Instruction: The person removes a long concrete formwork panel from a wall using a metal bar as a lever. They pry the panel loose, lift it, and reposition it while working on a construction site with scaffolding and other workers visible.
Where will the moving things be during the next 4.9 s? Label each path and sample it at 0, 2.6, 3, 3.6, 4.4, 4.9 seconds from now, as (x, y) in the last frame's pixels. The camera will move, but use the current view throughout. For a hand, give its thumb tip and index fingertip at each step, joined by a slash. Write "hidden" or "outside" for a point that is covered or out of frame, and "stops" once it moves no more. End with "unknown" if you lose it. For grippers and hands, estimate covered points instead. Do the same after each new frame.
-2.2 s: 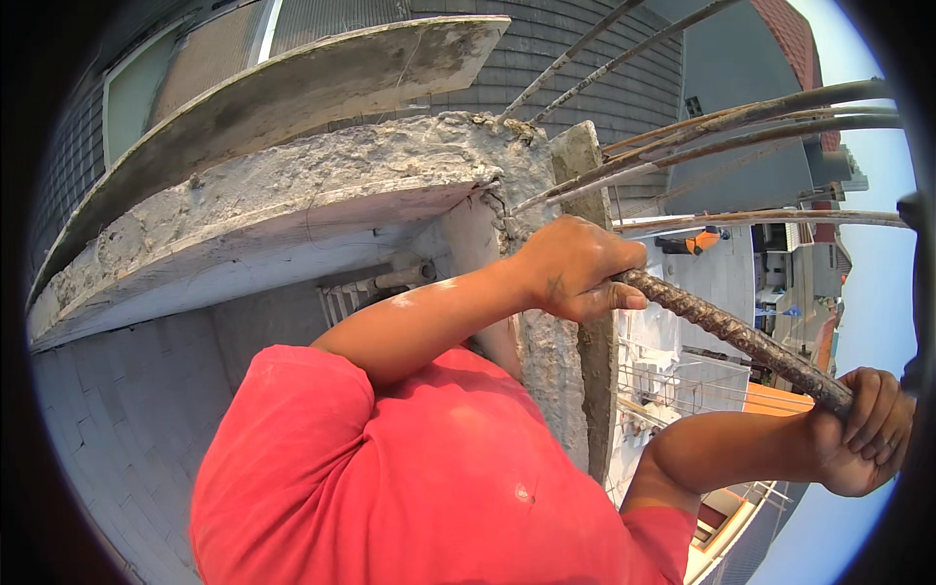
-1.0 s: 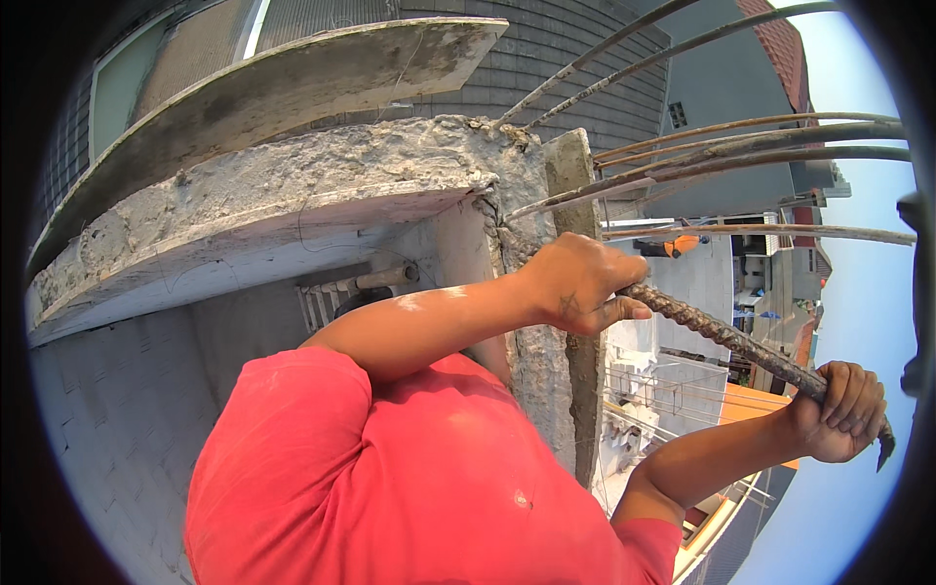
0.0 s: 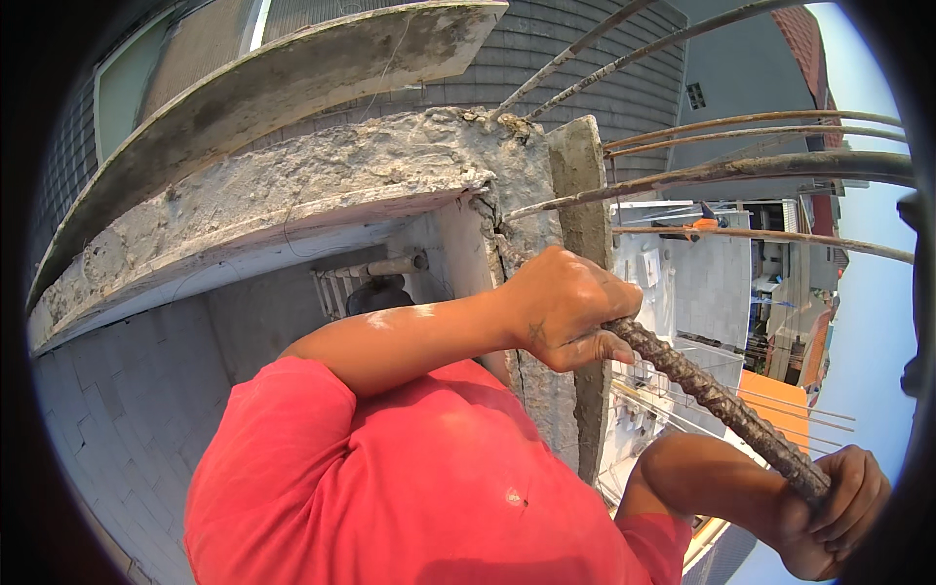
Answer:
ribbed steel pry bar: (680, 370) hidden (689, 354) (689, 361) (700, 269) (692, 289)
long pale formwork panel: (500, 363) (545, 349) (545, 349) (545, 349) (495, 352) (487, 334)
left hand: (632, 364)/(606, 313) (349, 134)/(318, 134) (349, 133)/(316, 134) (348, 133)/(313, 138) (355, 137)/(313, 139) (362, 137)/(318, 141)

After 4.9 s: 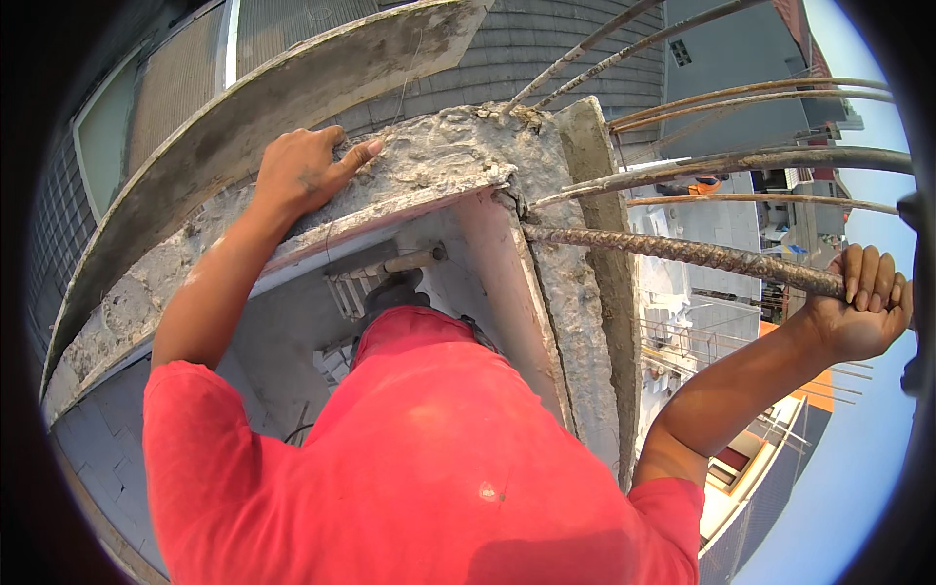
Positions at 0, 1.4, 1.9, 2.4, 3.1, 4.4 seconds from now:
ribbed steel pry bar: (709, 256) (728, 237) (720, 244) (718, 254) (721, 242) (689, 278)
left hand: (378, 145)/(330, 154) (388, 144)/(330, 164) (378, 148)/(333, 153) (369, 144)/(330, 153) (381, 163)/(331, 154) (334, 179)/(336, 151)
right hand: (905, 275)/(885, 309) (903, 243)/(887, 271) (912, 248)/(894, 287) (911, 272)/(887, 316) (902, 266)/(878, 297) (879, 346)/(842, 392)

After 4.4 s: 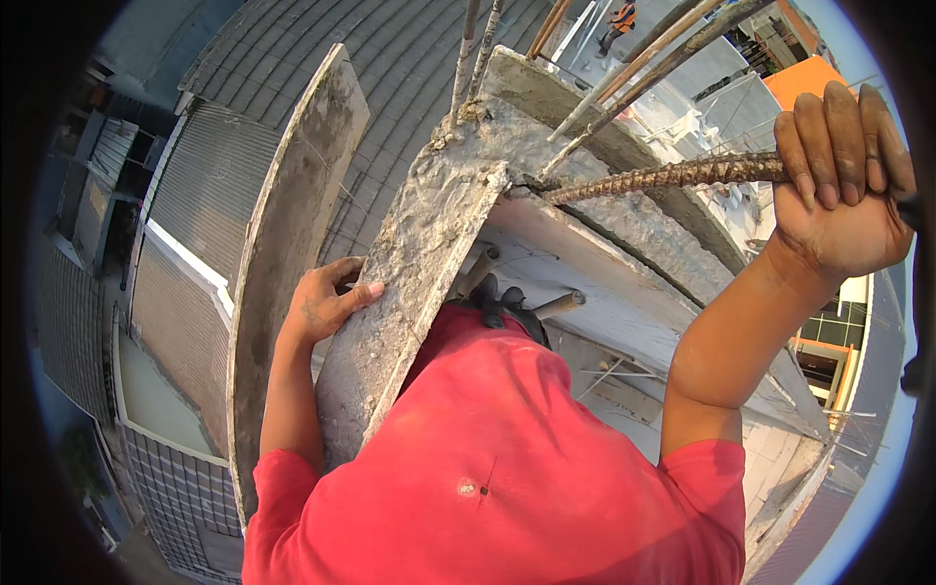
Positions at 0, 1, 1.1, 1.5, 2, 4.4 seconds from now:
ribbed steel pry bar: (709, 170) (807, 265) (811, 270) (813, 292) (818, 298) (753, 438)
long pale formwork panel: (622, 275) (658, 276) (658, 276) (658, 276) (666, 292) (666, 313)
left hand: (380, 291)/(356, 266) outside outside outside outside outside

